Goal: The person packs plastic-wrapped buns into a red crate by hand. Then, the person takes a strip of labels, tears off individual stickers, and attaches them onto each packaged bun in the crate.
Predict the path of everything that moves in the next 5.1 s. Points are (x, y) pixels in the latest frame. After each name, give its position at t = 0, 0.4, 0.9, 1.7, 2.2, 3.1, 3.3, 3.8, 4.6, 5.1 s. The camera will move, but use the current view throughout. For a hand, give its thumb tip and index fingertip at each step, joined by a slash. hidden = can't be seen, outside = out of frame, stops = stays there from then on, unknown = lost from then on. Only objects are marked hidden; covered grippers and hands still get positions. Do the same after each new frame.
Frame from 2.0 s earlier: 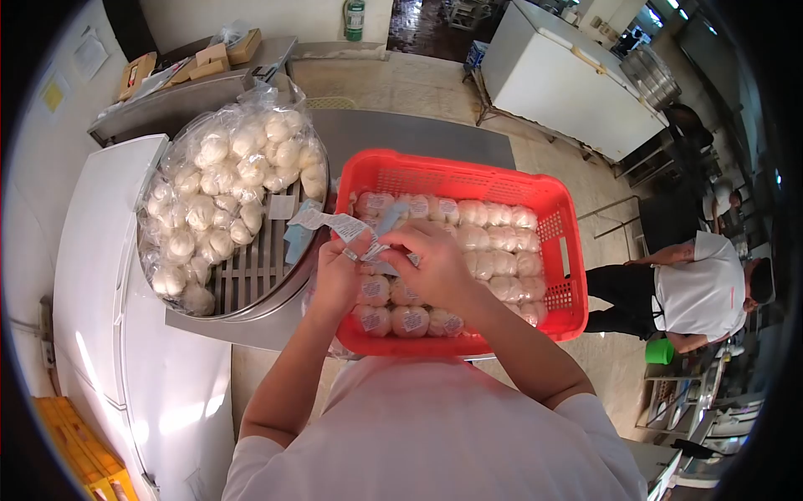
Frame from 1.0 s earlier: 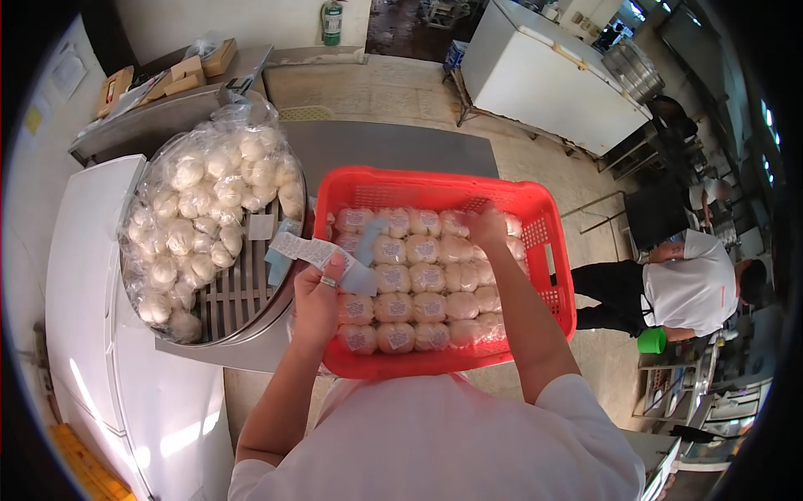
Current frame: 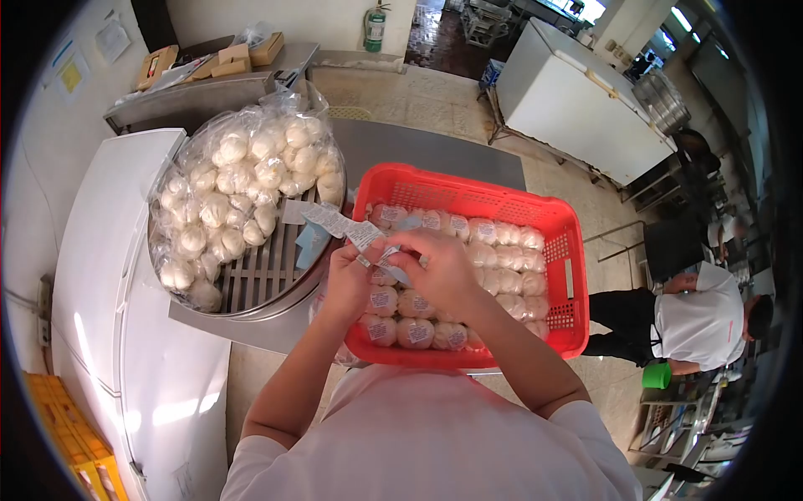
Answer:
long strip of labels: (360, 234) (365, 236) (357, 237) (373, 238) (382, 244) (382, 239) (381, 239) (382, 241) (376, 235) (376, 235)
small printed sticker: hidden hidden hidden hidden hidden (403, 263) (408, 287) (486, 281) stops
left hand: (375, 240)/(385, 243) (380, 244)/(390, 245) (380, 241)/(391, 250) (388, 242)/(393, 244) (412, 267)/(414, 261) (391, 250)/(402, 256) (383, 237)/(395, 244) (378, 236)/(392, 239) (386, 246)/(396, 241) (384, 242)/(393, 242)
right hand: (391, 259)/(396, 247) (394, 262)/(398, 243) (396, 264)/(395, 252) (490, 248)/(494, 247) (484, 237)/(489, 233) (414, 270)/(412, 264) (429, 289)/(427, 286) (488, 279)/(498, 275) (405, 258)/(407, 248) (410, 274)/(403, 268)

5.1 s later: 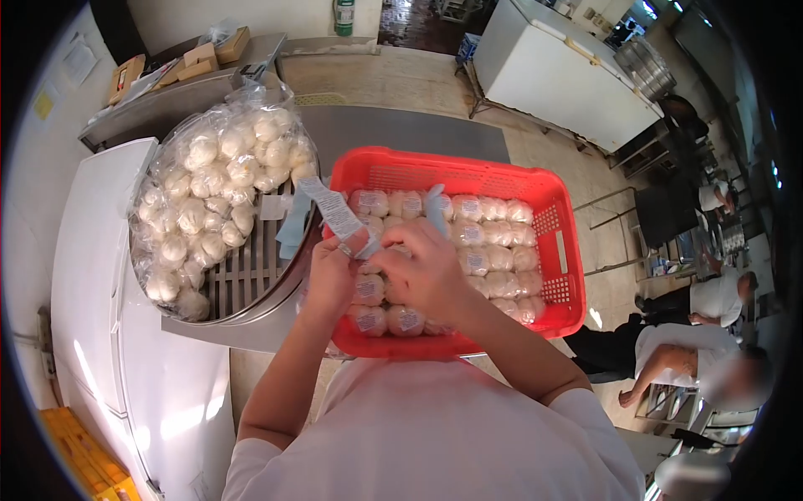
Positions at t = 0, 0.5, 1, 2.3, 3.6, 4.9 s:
long strip of labels: (349, 225) (364, 233) (370, 241) (347, 228) (386, 268) (379, 275)
left hand: (359, 231)/(369, 230) (336, 221)/(356, 224) (350, 227)/(364, 232) (336, 218)/(352, 214) (406, 275)/(404, 269) (398, 281)/(409, 277)
right hand: (388, 264)/(378, 259) (476, 285)/(481, 280) (489, 278)/(507, 267) (398, 276)/(397, 277) (476, 283)/(475, 269) (427, 295)/(420, 275)

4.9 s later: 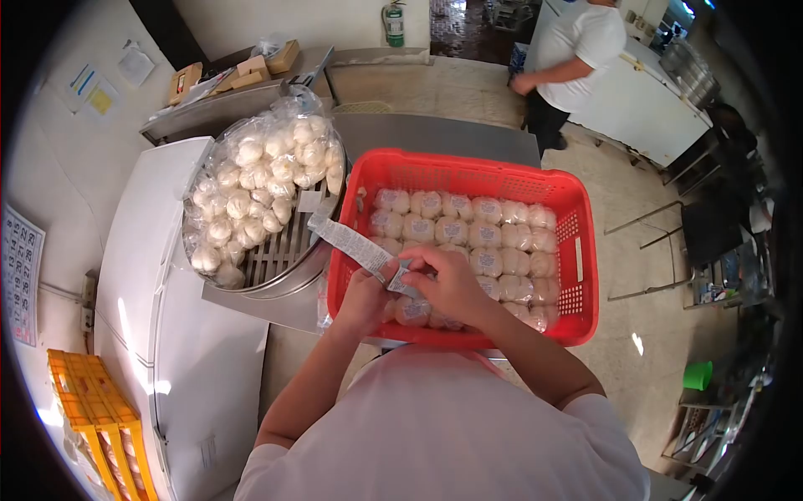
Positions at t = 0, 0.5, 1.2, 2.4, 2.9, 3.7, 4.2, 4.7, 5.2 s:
long strip of labels: (370, 256) (365, 254) (370, 259) (372, 250) (376, 261) (386, 262) (359, 253) stops
small printed sticker: hidden hidden hidden (403, 277) (458, 225) hidden hidden hidden hidden
left hand: (390, 264)/(403, 263) (386, 265)/(397, 261) (375, 253)/(386, 253) (389, 262)/(400, 261) (373, 251)/(382, 251) (390, 263)/(393, 259) (380, 260)/(391, 259) stops
right hand: (408, 277)/(403, 258) (398, 282)/(392, 283) (525, 208)/(534, 208) (404, 275)/(400, 265) (472, 219)/(473, 216) (487, 216)/(494, 206) (399, 271)/(401, 265) (398, 275)/(391, 257) (398, 275)/(392, 266)

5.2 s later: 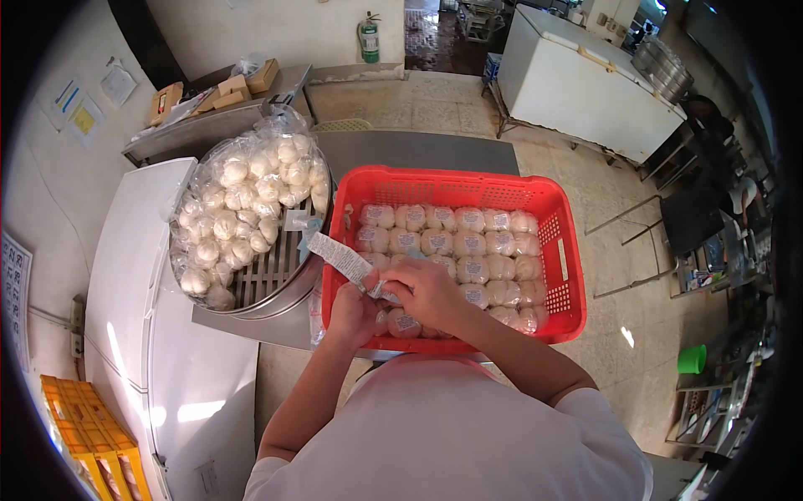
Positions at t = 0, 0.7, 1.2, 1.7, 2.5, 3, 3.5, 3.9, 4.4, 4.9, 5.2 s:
long strip of labels: (354, 267) (363, 276) (370, 275) (353, 266) (356, 263) (358, 265) (362, 278) (355, 272) (367, 272) (347, 262) (351, 259)
left hand: (372, 273)/(383, 267) (365, 267)/(375, 261) (381, 274)/(384, 272) (365, 270)/(378, 268) (373, 270)/(385, 271) (378, 281)/(391, 277) (363, 273)/(369, 270) (362, 272)/(363, 272) (384, 276)/(386, 276) stops
right hand: (391, 287)/(386, 278) (502, 250)/(507, 249) (498, 243)/(510, 235) (386, 281)/(387, 273) (388, 289)/(387, 284) (393, 286)/(386, 279) (443, 255)/(443, 249) (504, 292)/(512, 287) (418, 272)/(422, 259) (381, 277)/(378, 269) (386, 285)/(376, 278)

